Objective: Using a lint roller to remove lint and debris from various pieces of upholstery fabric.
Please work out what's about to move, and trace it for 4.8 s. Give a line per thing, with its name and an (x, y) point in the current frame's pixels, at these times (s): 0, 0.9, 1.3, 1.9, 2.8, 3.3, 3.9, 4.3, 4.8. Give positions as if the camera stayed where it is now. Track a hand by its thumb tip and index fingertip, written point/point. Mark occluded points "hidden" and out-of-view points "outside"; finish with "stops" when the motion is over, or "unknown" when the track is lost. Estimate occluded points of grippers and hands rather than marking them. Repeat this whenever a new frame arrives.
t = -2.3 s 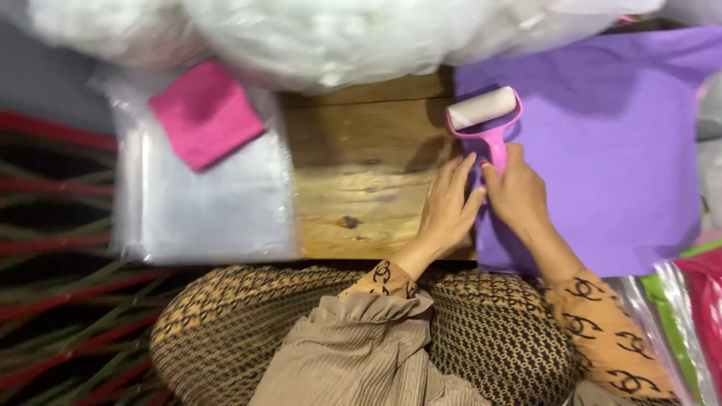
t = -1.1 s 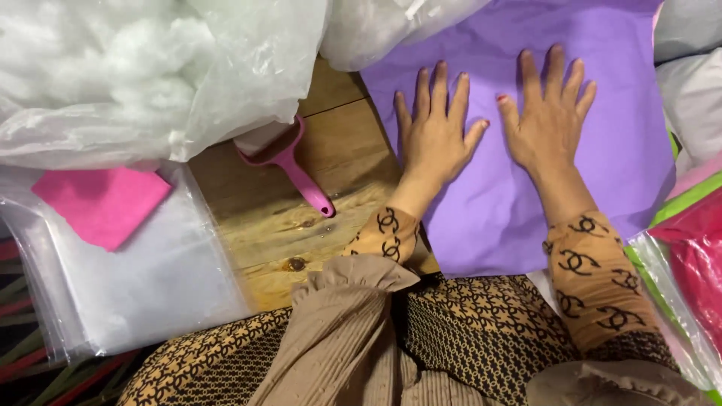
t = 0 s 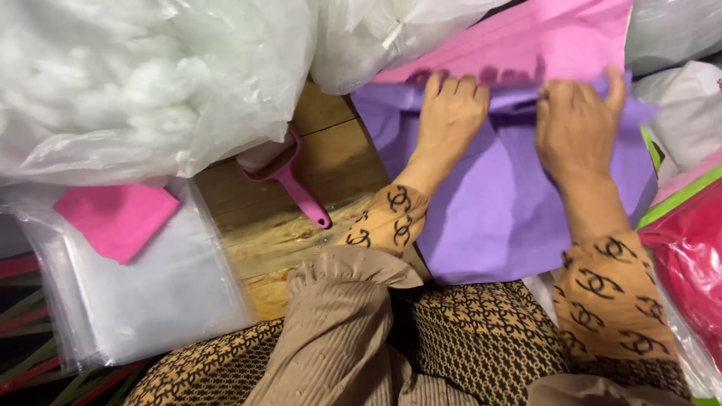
pink lint roller: (280, 171) (280, 171) (280, 171) (280, 171) (280, 171) (280, 171) (280, 171) (282, 159) (328, 139)
purple fabric cover: (519, 175) outside (200, 379) (248, 239) (271, 221) (270, 231) (260, 251) (265, 247) (300, 240)
left hand: (468, 95)/(474, 100) outside outside (191, 216)/(122, 214) (314, 224)/(292, 195) (313, 244)/(293, 217) (253, 239)/(231, 222) (287, 242)/(275, 210) (272, 228)/(266, 204)
right hand: (545, 97)/(549, 99) (555, 363)/(530, 358) (450, 202)/(470, 188) (312, 208)/(302, 162) (349, 186)/(347, 144) (343, 184)/(341, 181) (313, 198)/(310, 184) (330, 192)/(334, 186) (374, 171)/(349, 136)

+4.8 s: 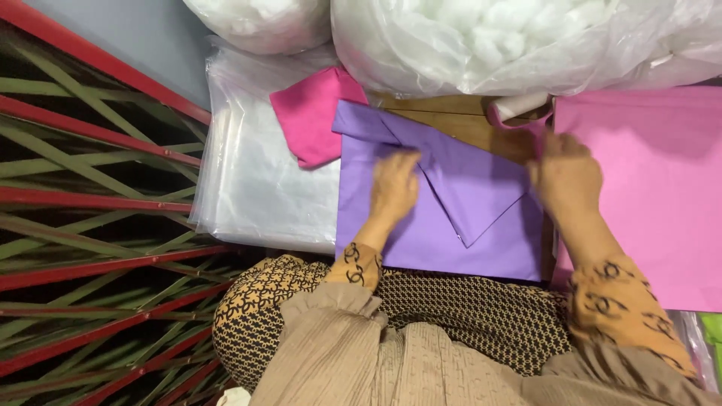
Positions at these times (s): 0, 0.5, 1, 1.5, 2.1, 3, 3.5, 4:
purple fabric cover: (434, 197) (437, 199) (465, 216) (504, 229) (438, 181) (429, 172) stops
left hand: (410, 178)/(418, 155) (422, 153)/(423, 142) (398, 178)/(414, 159) (281, 172)/(298, 156) (339, 92)/(338, 88) (407, 139)/(389, 107) (401, 190)/(386, 157) (396, 228)/(396, 195)
right hand: (539, 165)/(535, 127) (496, 188)/(503, 188) (622, 221)/(623, 194) outside (537, 113)/(554, 95) (449, 158)/(464, 130) (462, 191)/(473, 162) (530, 149)/(549, 120)

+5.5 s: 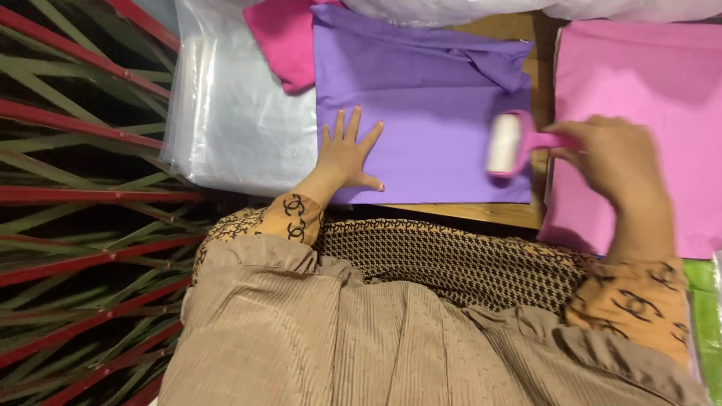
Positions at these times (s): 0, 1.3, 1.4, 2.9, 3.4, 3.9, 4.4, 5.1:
pink lint roller: (525, 142) (498, 184) (506, 186) (446, 140) (448, 98) (535, 99) (560, 108) (483, 153)
left hand: (382, 191)/(381, 123) (383, 187)/(381, 120) (383, 187)/(381, 120) (382, 193)/(382, 130) (379, 161)/(368, 105) (375, 164)/(370, 112) (379, 176)/(380, 115) (382, 176)/(380, 113)
right hand: (546, 154)/(547, 131) (535, 199)/(528, 181) (534, 198)/(531, 184) (476, 152)/(475, 130) (474, 108)/(477, 86) (565, 111)/(573, 89) (588, 119)/(594, 105) (513, 167)/(511, 147)

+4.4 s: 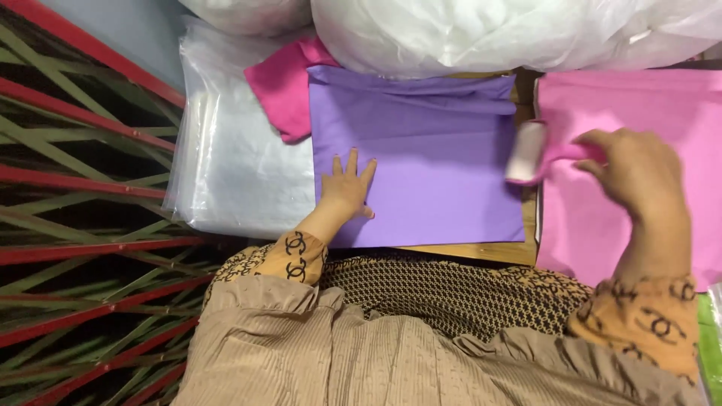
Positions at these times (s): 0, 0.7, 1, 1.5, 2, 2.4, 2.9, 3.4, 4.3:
pink lint roller: (541, 153) (471, 197) (556, 210) (556, 211) (541, 195) (467, 191) (451, 144) (455, 179) (477, 222)
left hand: (374, 217)/(373, 159) (377, 217)/(373, 157) (375, 217)/(374, 158) (376, 218)/(373, 162) (377, 227)/(374, 168) (378, 226)/(374, 168) (378, 221)/(374, 163) (387, 231)/(387, 170) (386, 229)/(388, 168)
right hand: (569, 162)/(573, 149) (501, 209)/(499, 189) (591, 222)/(592, 206) (586, 219)/(586, 208) (572, 212)/(565, 188) (505, 197)/(493, 177) (483, 150)/(479, 132) (481, 188)/(476, 169) (514, 235)/(504, 215)

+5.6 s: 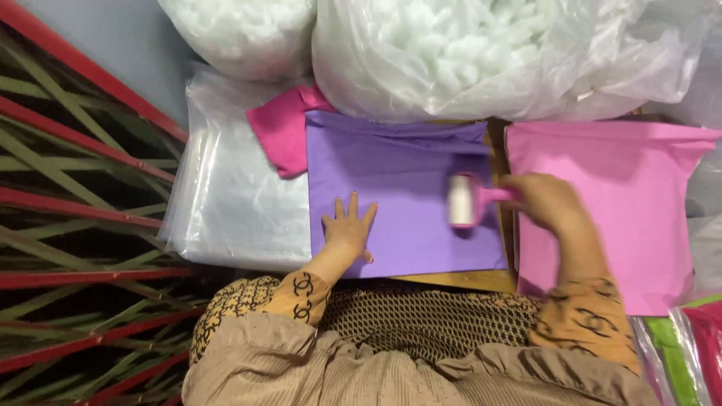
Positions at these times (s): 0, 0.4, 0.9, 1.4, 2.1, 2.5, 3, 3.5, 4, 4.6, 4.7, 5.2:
pink lint roller: (476, 198) (425, 189) (434, 244) (470, 237) (499, 228) (643, 215) (532, 174) (463, 179) (509, 191) (488, 204) (427, 211) (423, 249)
purple fabric cover: (405, 196) (403, 194) (402, 195) (399, 192) (426, 203) (501, 211) (433, 222) (410, 199) (407, 198) stops
left hand: (370, 260)/(373, 206) (372, 247)/(366, 199) (369, 247)/(365, 200) (434, 173)/(427, 152) (427, 166)/(424, 162) (328, 230)/(331, 219) (322, 169)/(327, 172) (357, 234)/(352, 194) (357, 262)/(355, 212) (368, 228)/(358, 201) (378, 237)/(372, 200) (376, 267)/(372, 204)
right hand: (501, 209)/(498, 193) (451, 198)/(447, 181) (468, 251)/(457, 235) (477, 274)/(486, 258) (522, 263)/(521, 238) (687, 295)/(697, 245) (576, 188)/(579, 164) (500, 196)/(494, 172) (538, 203)/(539, 184) (519, 216)/(519, 194) (458, 221)/(456, 202) (454, 258)/(450, 240)

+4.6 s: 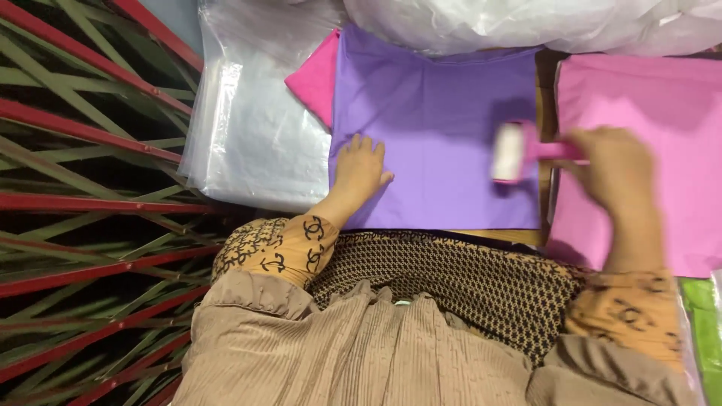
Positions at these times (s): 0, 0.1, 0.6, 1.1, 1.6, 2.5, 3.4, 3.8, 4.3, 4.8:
pink lint roller: (525, 152) (455, 158) (448, 198) (475, 199) (486, 204) (561, 196) (486, 157) (442, 150) (447, 161) (531, 175)
purple fabric cover: (434, 141) (433, 139) (433, 140) (429, 135) (429, 139) (428, 141) (434, 160) stops
left hand: (390, 175)/(380, 146) (400, 185)/(396, 146) (396, 215)/(395, 149) (405, 209)/(394, 140) (386, 216)/(387, 150) (392, 216)/(384, 154) (406, 219)/(403, 158) (392, 204)/(388, 149) (387, 204)/(387, 148) (409, 161)/(402, 138)
right hand: (559, 167)/(563, 142) (489, 170)/(489, 149) (481, 209)/(478, 189) (521, 215)/(518, 189) (525, 218)/(523, 196) (596, 209)/(602, 191) (524, 165)/(519, 143) (473, 162)/(471, 142) (480, 173)/(481, 154) (551, 218)/(567, 200)

